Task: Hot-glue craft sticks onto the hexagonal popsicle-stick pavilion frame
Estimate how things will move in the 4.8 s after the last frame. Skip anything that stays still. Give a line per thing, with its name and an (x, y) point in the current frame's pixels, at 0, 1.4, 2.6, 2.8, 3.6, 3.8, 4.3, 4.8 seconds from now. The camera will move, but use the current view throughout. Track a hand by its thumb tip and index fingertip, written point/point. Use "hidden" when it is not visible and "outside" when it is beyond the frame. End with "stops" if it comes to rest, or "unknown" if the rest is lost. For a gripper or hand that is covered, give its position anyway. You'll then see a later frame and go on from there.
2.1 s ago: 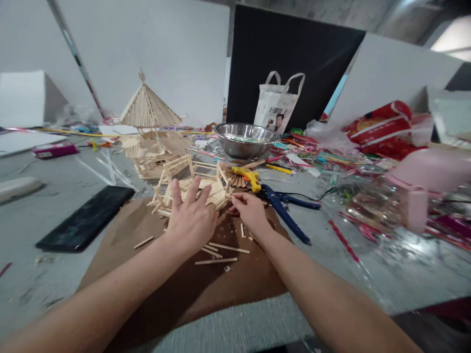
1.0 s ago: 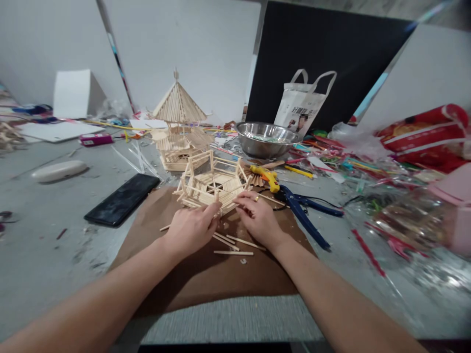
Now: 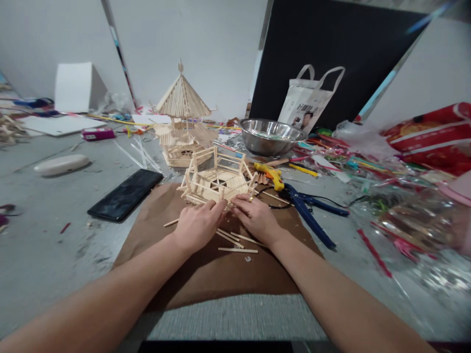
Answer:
right hand: (235, 208)/(228, 201) (234, 209)/(229, 203) (256, 196)/(253, 191) stops

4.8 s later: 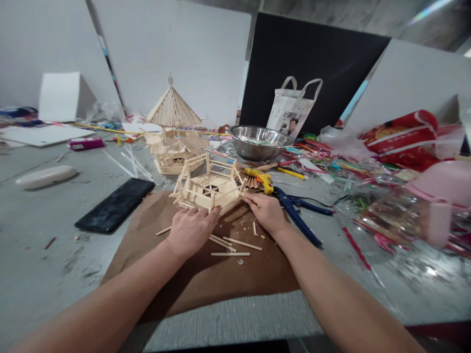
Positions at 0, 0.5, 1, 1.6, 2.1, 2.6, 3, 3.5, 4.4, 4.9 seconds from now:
yellow hot glue gun: (260, 177) (260, 177) (260, 177) (260, 177) (260, 177) (257, 175) (266, 166) (269, 187) (250, 200) (250, 201)
left hand: (213, 218)/(218, 209) (216, 217)/(217, 207) (216, 217)/(216, 207) (200, 212)/(200, 212) (197, 214)/(202, 208) (203, 220)/(208, 209) (205, 218)/(209, 210) (205, 219)/(208, 210) (213, 215)/(207, 209) (213, 214)/(208, 208)
right hand: (246, 200)/(243, 196) (246, 200)/(243, 195) (247, 200)/(243, 195) (262, 194)/(255, 185) (284, 195)/(289, 200) (259, 182)/(266, 182) (270, 176)/(270, 176) (271, 197)/(267, 199) (252, 206)/(254, 214) (252, 206)/(256, 215)

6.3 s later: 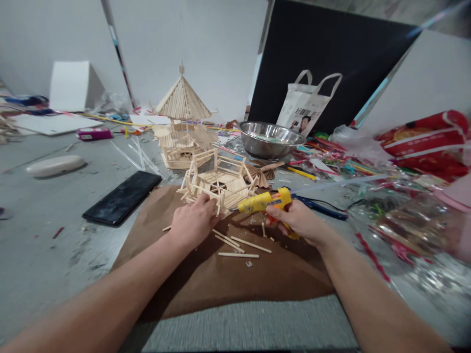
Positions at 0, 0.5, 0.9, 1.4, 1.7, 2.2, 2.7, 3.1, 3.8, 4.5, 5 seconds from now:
yellow hot glue gun: (269, 202) (289, 196) (299, 190) (293, 191) (292, 192) (291, 192) (290, 193) (291, 195) (290, 194) (301, 187) (314, 184)
right hand: (265, 208)/(268, 217) (286, 199)/(286, 210) (295, 193)/(296, 208) (286, 198)/(293, 211) (284, 199)/(288, 206) (283, 200)/(289, 208) (284, 201)/(292, 212) (283, 202)/(288, 209) (284, 202)/(287, 207) (293, 193)/(297, 202) (312, 177)/(309, 186)

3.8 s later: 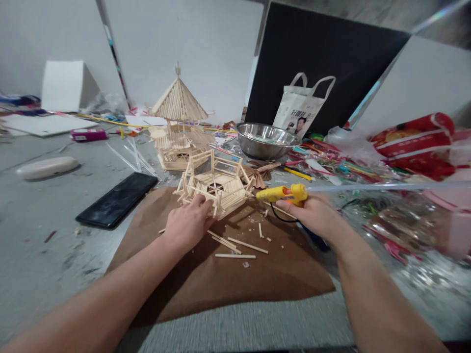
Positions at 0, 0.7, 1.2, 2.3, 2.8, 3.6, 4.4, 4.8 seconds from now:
hexagonal craft-stick pavilion frame: (215, 185) (214, 185) (216, 187) hidden (218, 187) (222, 188) stops
yellow hot glue gun: (286, 195) (297, 187) (313, 185) (269, 178) stops
right hand: (280, 202)/(283, 207) (289, 193)/(293, 202) (307, 178)/(304, 186) (278, 173)/(277, 178) (244, 219)/(244, 219) (246, 211)/(248, 213) (243, 208)/(250, 208) (246, 206)/(252, 206)

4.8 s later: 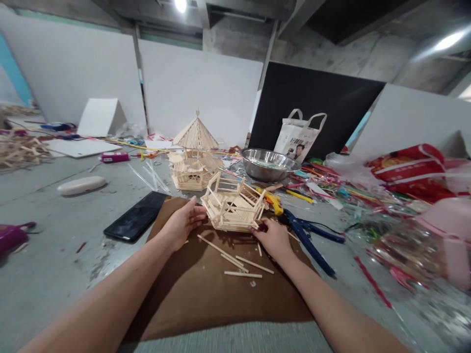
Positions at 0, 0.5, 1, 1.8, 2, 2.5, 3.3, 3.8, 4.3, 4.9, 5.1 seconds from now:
thin wooden craft stick: (255, 265) (255, 265) (255, 265) (255, 265) (255, 265) (255, 265) (255, 265) (250, 262) (246, 219) (233, 213) (232, 212)
left hand: (197, 198)/(206, 211) (196, 197)/(201, 210) (195, 196)/(203, 202) (193, 196)/(200, 201) (196, 195)/(205, 202) (195, 196)/(202, 205) (206, 226)/(207, 228) (199, 243)/(206, 246) (211, 233)/(208, 237) (213, 230)/(212, 232) (213, 230)/(212, 232)
right hand: (252, 226)/(257, 226) (251, 229)/(255, 227) (248, 227)/(254, 230) (253, 225)/(255, 227) (254, 229)/(255, 227) (256, 226)/(257, 223) (271, 224)/(282, 239) (264, 268)/(265, 270) (259, 215)/(259, 217) (246, 215)/(248, 216) (245, 213)/(248, 215)

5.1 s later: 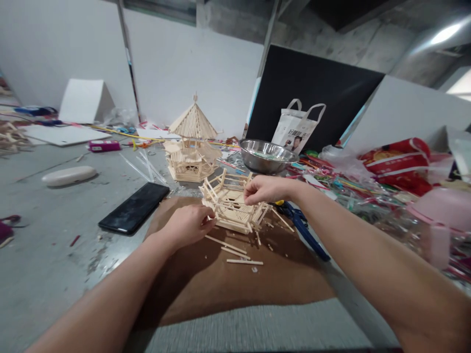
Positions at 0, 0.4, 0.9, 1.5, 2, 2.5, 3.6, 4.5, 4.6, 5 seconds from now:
thin wooden craft stick: (234, 203) (234, 204) (234, 204) (234, 204) (234, 204) (234, 203) (235, 208) (239, 225) (239, 221) (226, 207)
left hand: (214, 221)/(213, 223) (214, 221)/(212, 224) (214, 221)/(212, 223) (212, 221)/(211, 222) (213, 221)/(211, 223) (213, 221)/(211, 223) (226, 212)/(228, 209) (232, 233)/(230, 239) (230, 230)/(229, 234) (222, 216)/(214, 224)
right hand: (248, 204)/(250, 206) (247, 206)/(248, 208) (247, 206)/(249, 208) (247, 207)/(249, 209) (248, 206)/(250, 208) (248, 207)/(250, 208) (244, 215)/(243, 219) (250, 247)/(244, 245) (271, 226)/(268, 230) (286, 215)/(284, 217)

